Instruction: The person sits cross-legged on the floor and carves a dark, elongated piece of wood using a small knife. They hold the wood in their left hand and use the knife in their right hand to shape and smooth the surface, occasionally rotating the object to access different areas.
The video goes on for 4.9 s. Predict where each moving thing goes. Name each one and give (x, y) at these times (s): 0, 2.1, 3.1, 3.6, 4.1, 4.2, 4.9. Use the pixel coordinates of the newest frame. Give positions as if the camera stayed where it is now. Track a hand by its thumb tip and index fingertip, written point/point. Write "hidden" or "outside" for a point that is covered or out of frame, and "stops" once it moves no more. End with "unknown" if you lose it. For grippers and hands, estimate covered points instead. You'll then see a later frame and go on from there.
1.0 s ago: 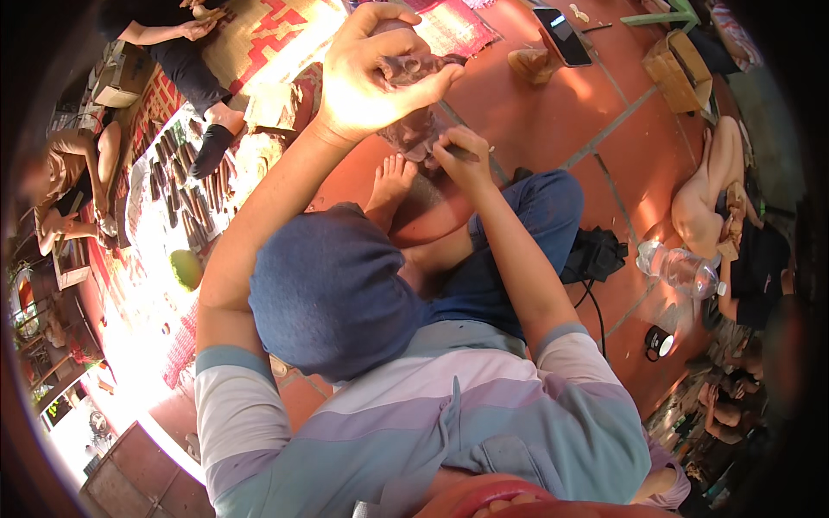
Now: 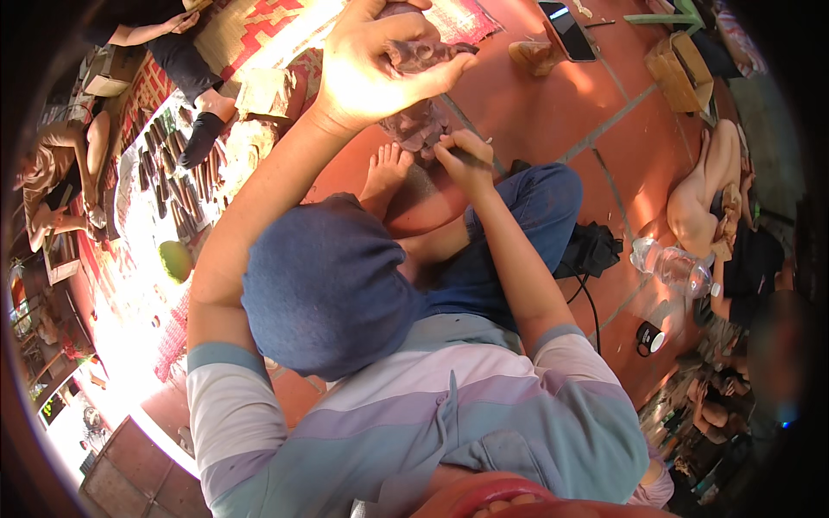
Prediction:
small flat carving knife: (464, 155) (474, 143) (474, 158) (475, 157) (475, 147) (474, 155) (468, 137)
right hand: (439, 138)/(447, 141) (446, 135)/(453, 136) (448, 142)/(455, 142) (451, 138)/(457, 139) (450, 128)/(456, 130) (450, 140)/(456, 142) (447, 120)/(453, 122)

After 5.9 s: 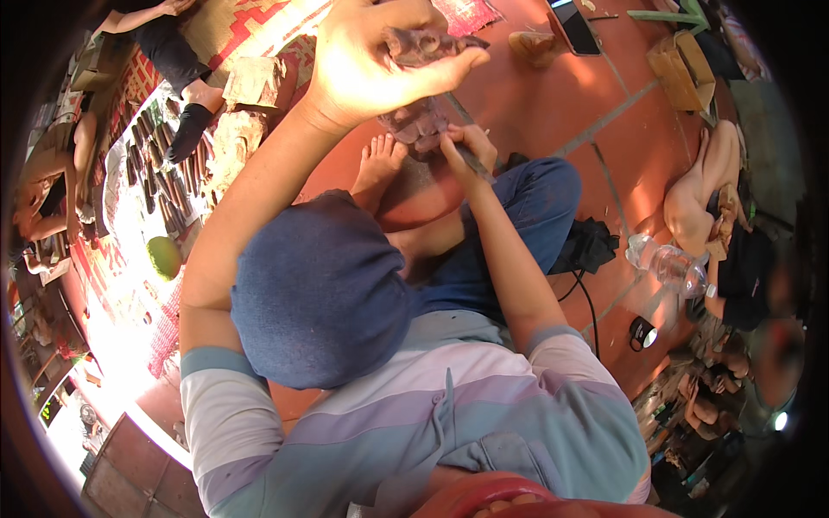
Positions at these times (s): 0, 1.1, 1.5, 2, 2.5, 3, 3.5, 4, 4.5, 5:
small flat carving knife: (468, 157) (452, 148) (453, 146) (456, 160) (448, 162) (437, 143) (438, 156) (446, 175) (436, 165) (427, 153)
right hand: (445, 132)/(451, 135) (430, 130)/(437, 131) (431, 135)/(440, 136) (432, 138)/(441, 139) (430, 138)/(438, 141) (421, 130)/(431, 133) (421, 139)/(429, 139) (424, 147)/(432, 147) (420, 142)/(426, 141) (415, 136)/(422, 139)

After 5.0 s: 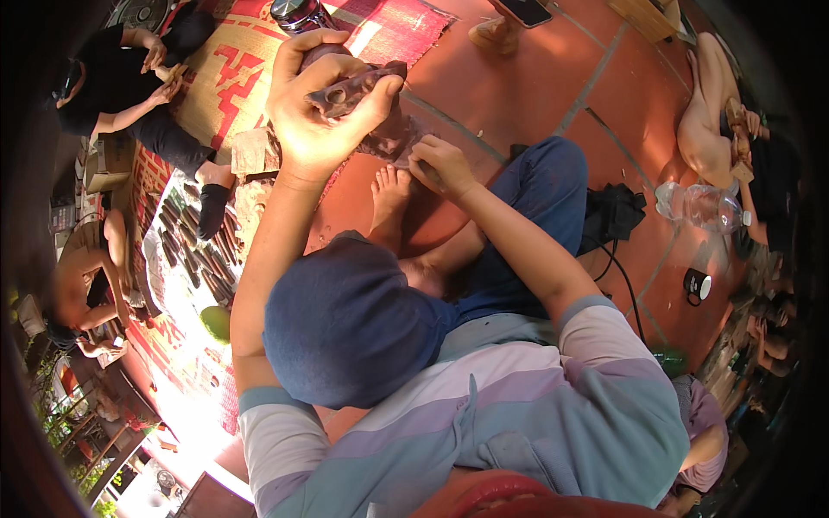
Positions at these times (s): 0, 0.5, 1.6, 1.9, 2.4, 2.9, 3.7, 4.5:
small flat carving knife: (429, 172) (436, 177) (442, 181) (443, 177) (457, 179) (466, 177) (452, 162) (455, 169)
right hand: (413, 159)/(420, 160) (418, 161)/(424, 162) (420, 166)/(427, 164) (420, 163)/(427, 160) (434, 167)/(439, 166) (439, 161)/(446, 162) (429, 143)/(436, 144) (428, 155)/(435, 153)

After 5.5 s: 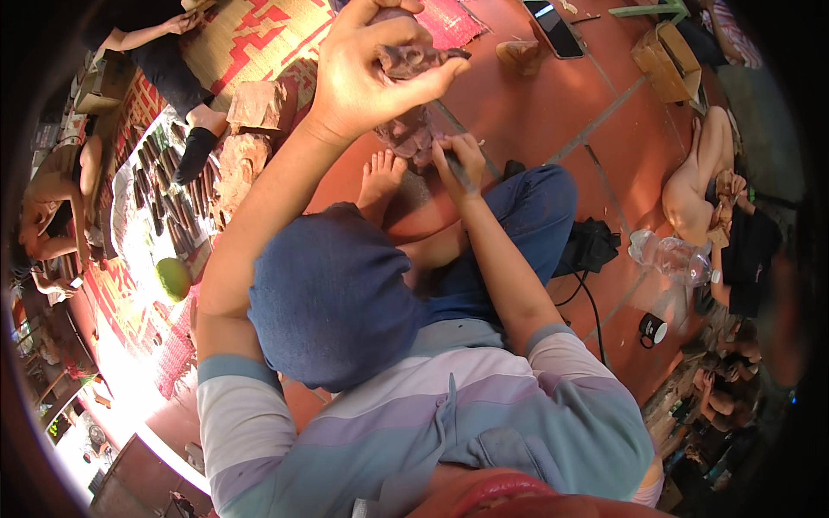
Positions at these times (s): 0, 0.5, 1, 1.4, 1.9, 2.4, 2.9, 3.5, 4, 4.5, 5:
small flat carving knife: (456, 168) (455, 199) (488, 176) (479, 166) (478, 169) (447, 174) (476, 176) (460, 185) (473, 171) (460, 175) (458, 178)
left hand: (450, 69)/(430, 46) (435, 75)/(419, 50) (346, 112)/(320, 15) (256, 297)/(244, 291) (219, 102)/(223, 71) (419, 45)/(427, 33) (419, 20)/(409, 20) (422, 47)/(434, 32) (422, 45)/(434, 36) stops
right hand: (438, 147)/(445, 151) (434, 185)/(441, 189) (461, 151)/(459, 158) (462, 145)/(463, 149) (467, 152)/(466, 159) (432, 157)/(441, 159) (450, 155)/(458, 159) (440, 159)/(446, 165) (449, 150)/(452, 156) (441, 157)/(444, 163) (439, 153)/(442, 157)

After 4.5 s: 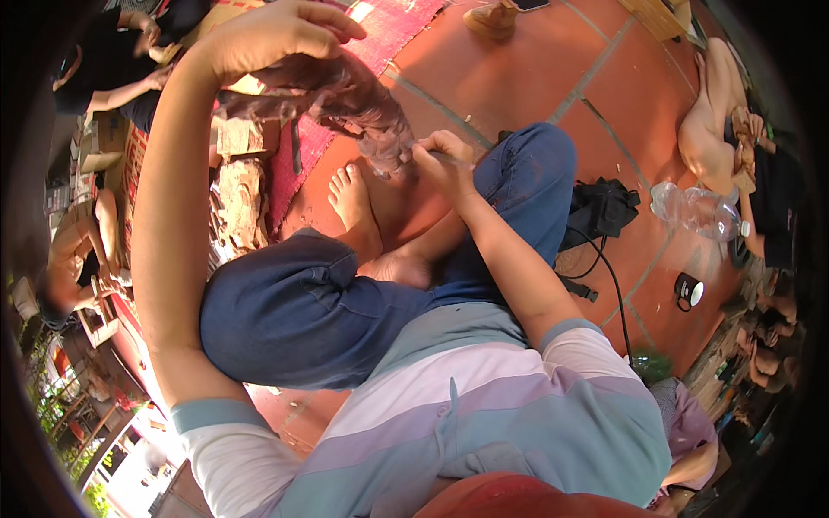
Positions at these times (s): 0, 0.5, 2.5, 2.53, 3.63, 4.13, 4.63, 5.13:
dark carved wooden statue: (347, 101) (354, 100) (365, 115) (361, 113) (369, 112) (367, 116) (371, 117) (367, 110)
small flat carving knife: (444, 158) (443, 161) (443, 146) (450, 140) (454, 138) (456, 154) (471, 120) (444, 125)
left hand: (336, 53)/(355, 38) (335, 50)/(354, 35) (351, 31)/(324, 41) (348, 31)/(322, 42) (352, 37)/(333, 34) (355, 49)/(335, 51) (360, 55)/(354, 49) (353, 49)/(343, 44)
right hand: (420, 143)/(426, 148) (418, 140)/(423, 143) (421, 155)/(416, 151) (425, 151)/(420, 148) (427, 147)/(424, 145) (436, 152)/(432, 147) (445, 128)/(441, 125) (415, 143)/(414, 139)

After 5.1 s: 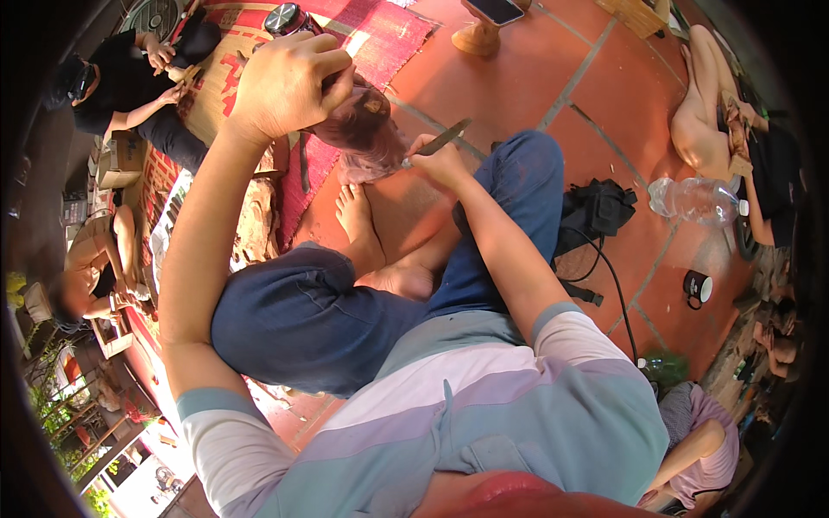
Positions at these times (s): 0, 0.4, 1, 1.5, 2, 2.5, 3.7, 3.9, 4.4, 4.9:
dark carved wooden statue: (358, 123) (373, 123) (360, 118) (343, 119) (343, 119) (343, 119) (343, 119) (343, 119) (339, 127) (360, 128)
small flat carving knife: (439, 140) (451, 141) (490, 116) (487, 125) (479, 129) hidden (478, 137) (479, 130) (496, 112) (538, 109)
left hand: (342, 71)/(334, 68) (346, 82)/(321, 89) (308, 35)/(309, 33) (201, 95)/(195, 73) (257, 259)/(277, 245) (474, 220)/(498, 148) (334, 63)/(335, 2) (301, 70)/(274, 15) (307, 96)/(296, 61) (262, 107)/(263, 76)
right hand: (413, 158)/(411, 154) (426, 153)/(426, 149) (474, 108)/(471, 108) (473, 118)/(475, 115) (475, 126)/(478, 125) (474, 123)/(477, 122) (445, 130)/(447, 126) (443, 135)/(443, 128) (458, 107)/(460, 101) (506, 100)/(510, 96)

